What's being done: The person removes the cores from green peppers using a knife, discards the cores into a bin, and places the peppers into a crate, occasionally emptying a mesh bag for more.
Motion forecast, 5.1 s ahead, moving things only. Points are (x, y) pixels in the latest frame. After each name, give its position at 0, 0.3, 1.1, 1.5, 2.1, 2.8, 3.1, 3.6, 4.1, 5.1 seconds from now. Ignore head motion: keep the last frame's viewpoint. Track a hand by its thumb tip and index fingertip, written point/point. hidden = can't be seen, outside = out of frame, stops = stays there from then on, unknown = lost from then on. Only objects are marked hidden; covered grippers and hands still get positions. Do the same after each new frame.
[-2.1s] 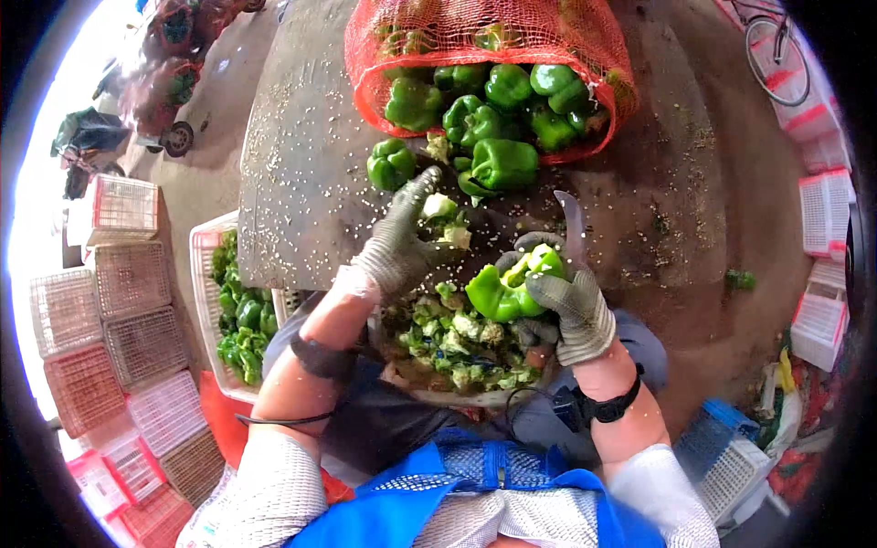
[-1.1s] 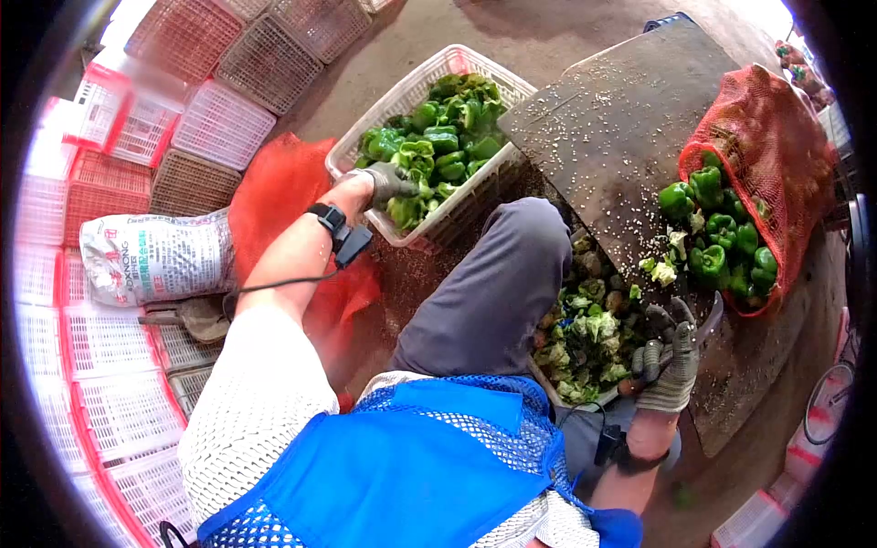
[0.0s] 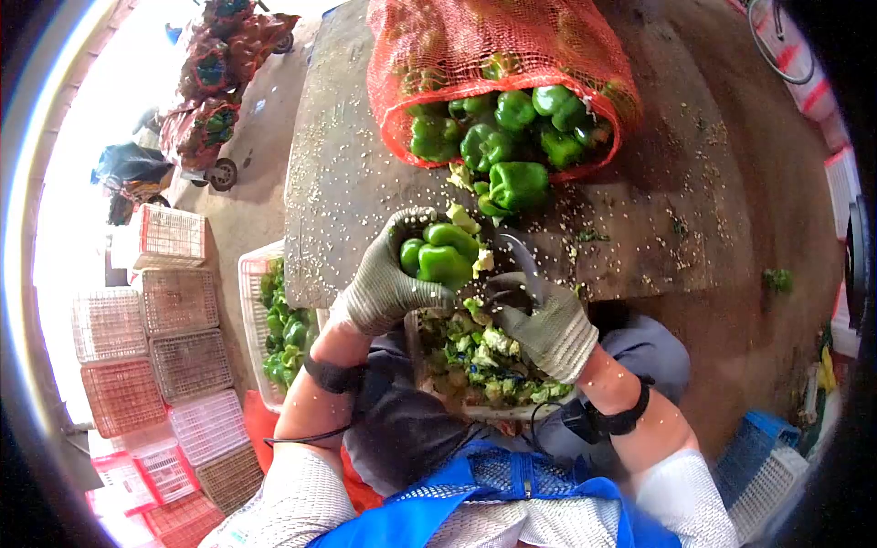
curved knife: (528, 271) (508, 282) (498, 266) (482, 276) (486, 282) (515, 273) (482, 253) (489, 266) (496, 280) (507, 315)
green bell pepper: (443, 256) (466, 274) (458, 249) (444, 234) (442, 223) (486, 286) (463, 269) (515, 274) (479, 303) (506, 338)
left hand: (457, 297)/(438, 212) (471, 316)/(459, 224) (475, 254)/(441, 204) (410, 217)/(427, 207) (444, 231)/(423, 194) (487, 263)/(493, 257) (428, 210)/(474, 221) (318, 203)/(364, 207) (276, 297)/(264, 283) (501, 368)/(514, 330)
right hand: (504, 306)/(495, 280) (473, 326)/(467, 296) (460, 296)/(447, 277) (453, 316)/(452, 311) (463, 323)/(451, 303) (471, 313)/(494, 239) (463, 282)/(482, 244) (502, 301)/(508, 239) (461, 325)/(477, 264) (473, 352)/(492, 322)

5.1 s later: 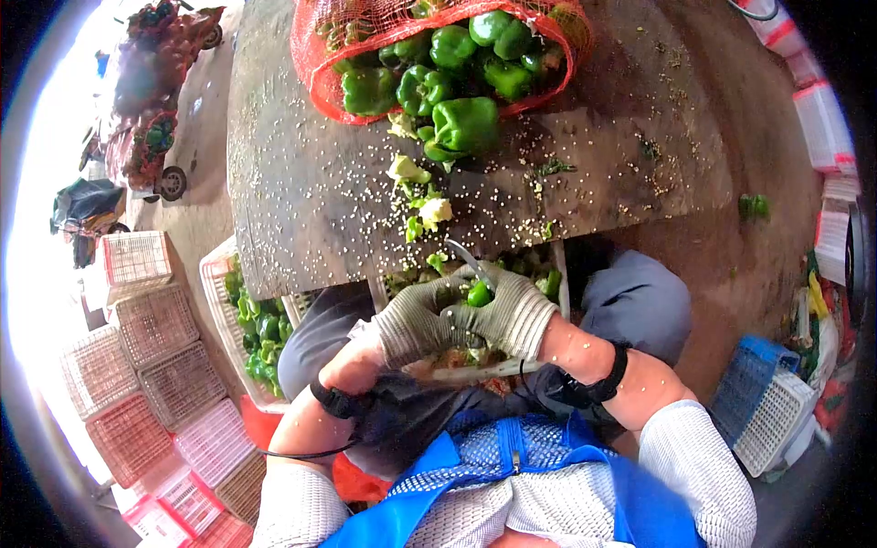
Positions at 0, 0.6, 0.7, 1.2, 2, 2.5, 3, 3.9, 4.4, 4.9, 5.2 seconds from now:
curved knife: (474, 267) (501, 203) (501, 198) (504, 193) (486, 224) (504, 185) (482, 203) (483, 247) (491, 200) (498, 194) (461, 184)
green bell pepper: (478, 292) (481, 239) (480, 234) (491, 219) (476, 253) (463, 224) (478, 234) (480, 276) (457, 288) (474, 222) (464, 217)
left hand: (477, 327)/(486, 283) (490, 266)/(466, 240) (492, 276)/(464, 243) (475, 245)/(491, 233) (481, 291)/(483, 264) (464, 263)/(483, 232) (469, 259)/(480, 230) (468, 276)/(488, 277) (441, 318)/(474, 295) (474, 255)/(479, 225) (470, 225)/(463, 199)
right hand: (444, 315)/(459, 277) (448, 227)/(456, 216) (449, 222)/(457, 213) (457, 225)/(484, 164) (441, 286)/(455, 211) (465, 230)/(460, 185) (444, 268)/(454, 198) (447, 301)/(458, 222) (444, 237)/(451, 233) (441, 254)/(463, 193) (452, 225)/(471, 197)

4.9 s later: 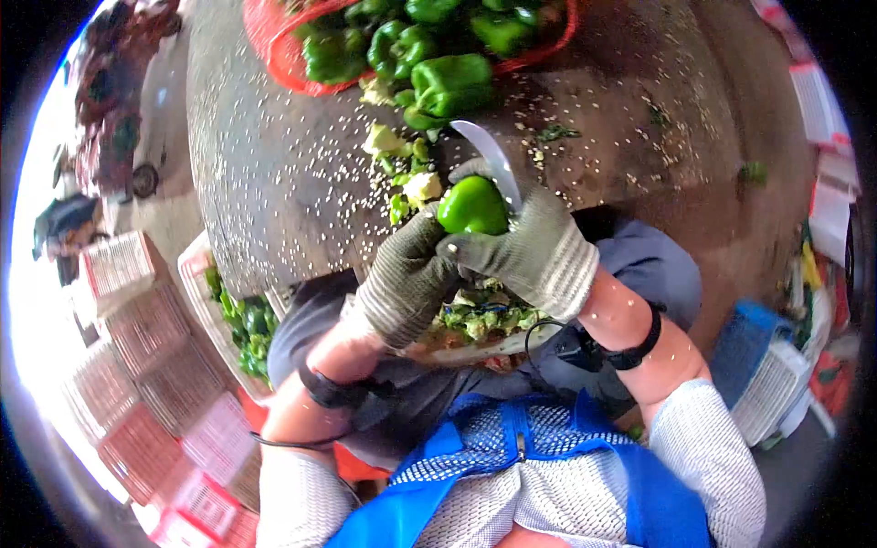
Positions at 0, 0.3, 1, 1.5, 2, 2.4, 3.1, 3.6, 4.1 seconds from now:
curved knife: (503, 175) (452, 159) (517, 141) (362, 422) (406, 391) (440, 305) (639, 365) (633, 136) (548, 153)
green bell pepper: (473, 210) (458, 197) (486, 226) (228, 410) hidden hidden hidden hidden hidden
red mesh bag of peppers: (411, 27) (411, 27) (411, 27) (411, 27) (411, 27) (411, 27) (411, 27) (411, 27) outside
left hand: (475, 251)/(476, 209) (465, 206)/(454, 175) (462, 319)/(446, 258) (235, 411)/(223, 407) (263, 366)/(252, 359) (268, 391)/(259, 387) (556, 442)/(567, 411) (335, 35)/(307, 37) outside
right hand: (436, 256)/(457, 173) (443, 209)/(464, 173) (520, 183)/(479, 160) (341, 436)/(336, 366) (379, 397)/(382, 334) (410, 319)/(410, 275) (568, 418)/(523, 356) (595, 164)/(570, 149) (532, 193)/(516, 183)

